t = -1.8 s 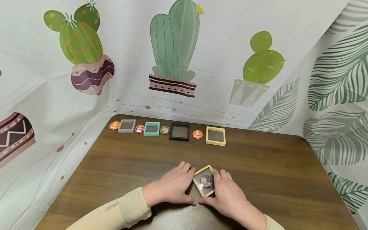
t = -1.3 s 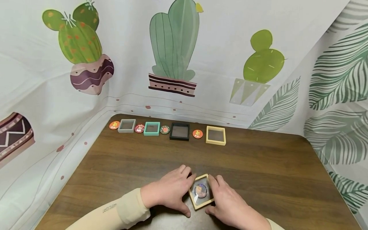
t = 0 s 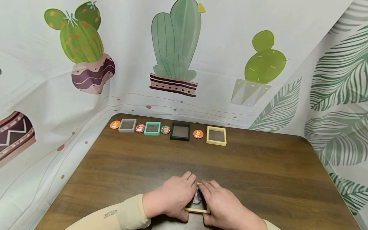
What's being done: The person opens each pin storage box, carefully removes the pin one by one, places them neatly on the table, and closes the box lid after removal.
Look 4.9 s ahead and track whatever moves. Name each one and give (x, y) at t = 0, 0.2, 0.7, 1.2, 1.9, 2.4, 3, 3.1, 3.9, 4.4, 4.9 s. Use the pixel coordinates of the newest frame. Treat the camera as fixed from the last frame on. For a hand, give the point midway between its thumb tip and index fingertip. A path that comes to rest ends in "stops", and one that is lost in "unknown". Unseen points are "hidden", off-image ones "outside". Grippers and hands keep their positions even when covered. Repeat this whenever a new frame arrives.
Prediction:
left hand: (187, 198) (187, 198) (186, 198) (188, 196) (190, 192) stops
right hand: (198, 197) (198, 197) (199, 197) (200, 191) (204, 180) (205, 176) (211, 164) (210, 166) (190, 200) (191, 205) (192, 205)

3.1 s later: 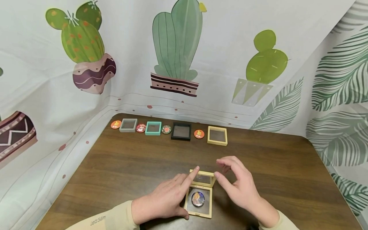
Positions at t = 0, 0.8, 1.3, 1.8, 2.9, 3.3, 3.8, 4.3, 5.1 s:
blue and orange round pin: (198, 199) (198, 199) (198, 199) (199, 201) (241, 146) (236, 140) stops
right hand: (211, 167) (191, 200) (192, 205) (193, 205) (233, 146) (229, 140) (228, 140) (228, 141) (233, 138)

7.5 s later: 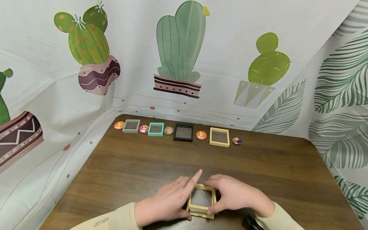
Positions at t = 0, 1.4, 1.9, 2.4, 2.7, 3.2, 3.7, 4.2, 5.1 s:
small yellow display box: (201, 200) (200, 201) (200, 201) (201, 201) (209, 195) (231, 175) (249, 158) (256, 147) (253, 142)
left hand: (194, 193) (192, 199) (192, 200) (195, 199) (200, 196) (221, 187) (238, 170) (247, 157) (235, 161)
right hand: (201, 198) (199, 203) (199, 202) (201, 200) (209, 193) (230, 174) (246, 159) (254, 146) (252, 141)

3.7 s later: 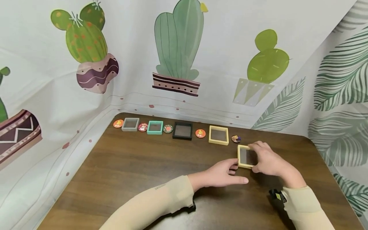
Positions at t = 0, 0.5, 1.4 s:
small yellow display box: (248, 157) (255, 145) (252, 140)
left hand: (237, 168) (246, 155) (234, 159)
right hand: (245, 157) (253, 145) (251, 139)

